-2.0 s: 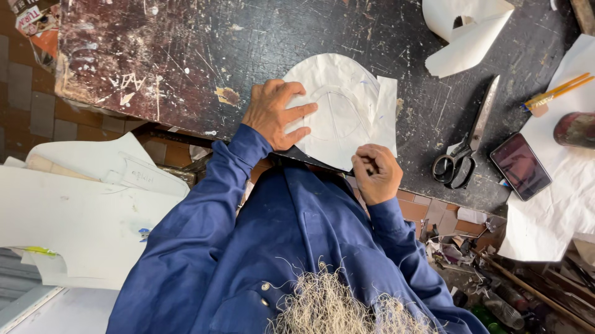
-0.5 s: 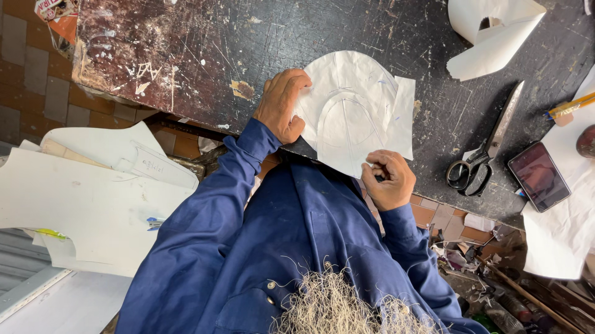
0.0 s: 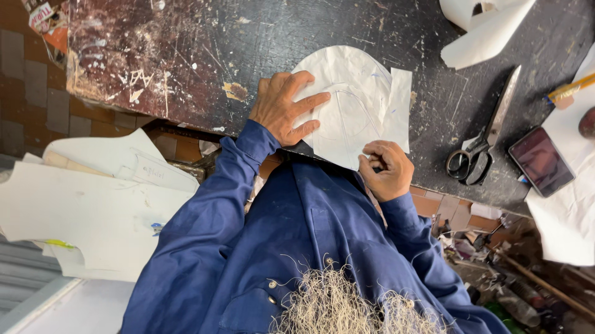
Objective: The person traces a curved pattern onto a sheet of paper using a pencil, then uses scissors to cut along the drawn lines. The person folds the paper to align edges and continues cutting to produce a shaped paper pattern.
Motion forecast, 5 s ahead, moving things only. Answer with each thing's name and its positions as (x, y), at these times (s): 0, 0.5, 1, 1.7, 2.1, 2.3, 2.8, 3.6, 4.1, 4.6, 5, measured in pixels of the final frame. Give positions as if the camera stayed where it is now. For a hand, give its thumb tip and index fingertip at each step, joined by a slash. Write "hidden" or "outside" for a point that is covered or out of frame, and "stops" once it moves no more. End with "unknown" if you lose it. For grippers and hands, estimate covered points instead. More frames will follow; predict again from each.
left hand: (318, 126)/(328, 99) (319, 122)/(327, 105) (323, 103)/(323, 90) (320, 104)/(310, 55) (336, 88)/(329, 51) (342, 89)/(334, 55) (346, 88)/(340, 51) (324, 117)/(325, 86) (327, 121)/(325, 86) (327, 121)/(318, 77) (327, 123)/(318, 79)
right hand: (365, 157)/(367, 152) (361, 160)/(365, 150) (345, 158)/(351, 127) (348, 164)/(353, 123) (349, 163)/(351, 123) (350, 162)/(352, 122) (371, 152)/(366, 124) (369, 153)/(361, 122) (373, 151)/(367, 118) stops

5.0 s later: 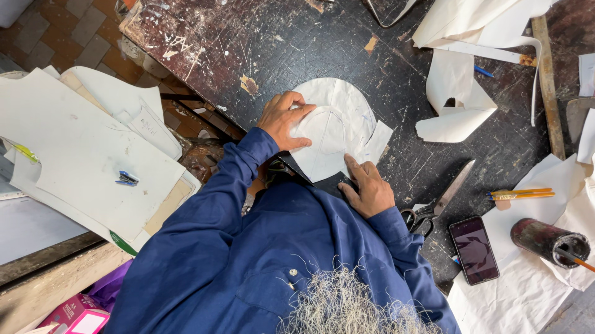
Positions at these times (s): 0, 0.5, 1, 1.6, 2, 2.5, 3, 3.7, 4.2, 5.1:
left hand: (311, 146)/(317, 107) (279, 93)/(281, 89) (291, 133)/(288, 132) (295, 140)/(288, 142) (294, 140)/(287, 144) (288, 87)/(280, 89) (285, 95)/(277, 97) (278, 127)/(272, 129) (287, 140)/(281, 140) (298, 168)/(281, 156)
right hand: (341, 187)/(347, 156) (341, 185)/(347, 155) (344, 185)/(346, 163) (329, 178)/(330, 158) (332, 181)/(332, 164) (332, 180)/(332, 163) (333, 181)/(332, 162) (332, 180)/(333, 161) (333, 180)/(334, 162) (334, 184)/(340, 166)

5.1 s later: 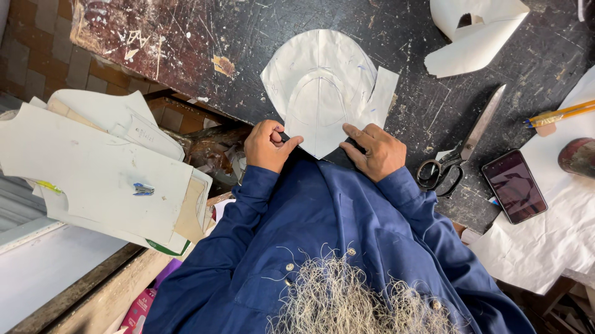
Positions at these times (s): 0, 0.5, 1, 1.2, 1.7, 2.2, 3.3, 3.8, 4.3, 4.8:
shield-shaped paper pattern piece: (317, 113) (319, 110) (302, 104) (298, 105) (299, 105) (297, 104) (294, 106) (296, 103) (296, 104) (300, 102)
left hand: (300, 139)/(280, 131) (326, 137)/(321, 127) (307, 136)/(306, 121) (303, 139)/(303, 123) (303, 136)/(302, 121) (302, 138)/(299, 122) (298, 139)/(296, 123) (298, 140)/(297, 124) stops
right hand: (343, 147)/(345, 126) (347, 155)/(348, 130) (506, 243)/(529, 229) (524, 230)/(538, 221) (495, 185)/(506, 181) (480, 194)/(504, 179) (472, 200)/(511, 172) (485, 200)/(502, 183) (494, 205)/(493, 190) (500, 209)/(498, 190)

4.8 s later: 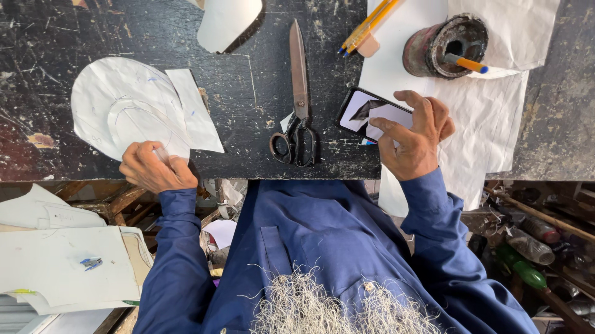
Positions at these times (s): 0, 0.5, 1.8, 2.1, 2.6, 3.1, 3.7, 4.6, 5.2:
shield-shaped paper pattern piece: (147, 128) (155, 129) (182, 128) (174, 135) (162, 133) (157, 134) (42, 91) (22, 82) (22, 82)
small narrow curved paper piece: (196, 113) (196, 113) (216, 102) (222, 106) (215, 104) stops
left hand: (175, 159)/(161, 146) (159, 146)/(148, 141) (158, 118)/(131, 98) (152, 122)/(129, 105) (144, 119)/(127, 113) (140, 117)/(123, 105) outside (133, 123)/(94, 105) (133, 107)/(103, 89)
right hand: (388, 139)/(372, 122) (381, 144)/(371, 133) (236, 139)/(252, 118) (246, 136)/(261, 116) (306, 161)/(317, 170) (325, 155)/(333, 154) (307, 145)/(326, 130) (197, 94)/(197, 59) (195, 70)/(196, 48)

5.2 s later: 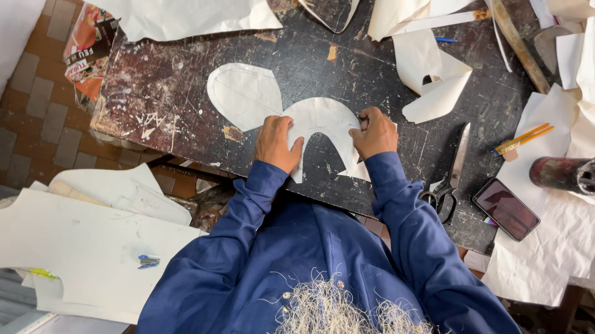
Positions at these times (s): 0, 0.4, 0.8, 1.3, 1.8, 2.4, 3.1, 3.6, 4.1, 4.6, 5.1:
horseshoe-shaped paper pattern piece: (320, 115) (338, 137) (419, 175) (432, 192) (437, 205) (440, 204) (430, 209) (418, 213) (416, 213) (418, 213) (421, 206)
left hand: (300, 140)/(290, 121) (343, 155)/(310, 102) (403, 177)/(403, 137) (423, 186)/(417, 155) (424, 187)/(419, 165) (426, 184)/(423, 161) (413, 206)/(410, 175) (408, 208)/(401, 198) (407, 210)/(399, 199) (405, 219)/(403, 203) (391, 204)/(384, 197)
right hand: (353, 131)/(363, 118) (375, 160)/(375, 151) (427, 199)/(432, 195) (448, 204)/(455, 210) (461, 213)/(468, 208) (461, 222)/(464, 211) (447, 227)/(455, 220) (475, 236)/(458, 226) (448, 234)/(448, 228) (450, 235)/(454, 228) (454, 237)/(459, 232)

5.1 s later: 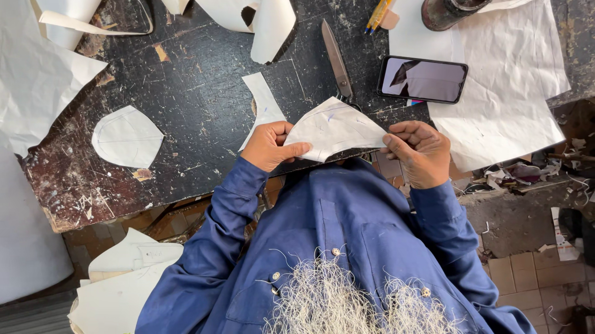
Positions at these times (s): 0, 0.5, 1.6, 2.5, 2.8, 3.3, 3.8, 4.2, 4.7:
horseshoe-shaped paper pattern piece: (334, 130) (333, 131) (334, 139) (317, 144) (332, 127) (336, 126) (332, 130) (332, 130) (335, 147)
left hand: (307, 146)/(302, 142) (306, 149)/(302, 141) (306, 157)/(303, 130) (304, 151)/(292, 109) (317, 152)/(316, 135) (324, 151)/(322, 127) (323, 148)/(320, 134) (327, 154)/(325, 134) (308, 135)/(304, 130)
right hand: (388, 137)/(392, 129) (388, 140)/(391, 132) (386, 147)/(390, 138) (380, 146)/(375, 139) (363, 152)/(369, 133) (344, 148)/(346, 134) (343, 147)/(344, 140) (345, 150)/(344, 144) (360, 146)/(362, 129)

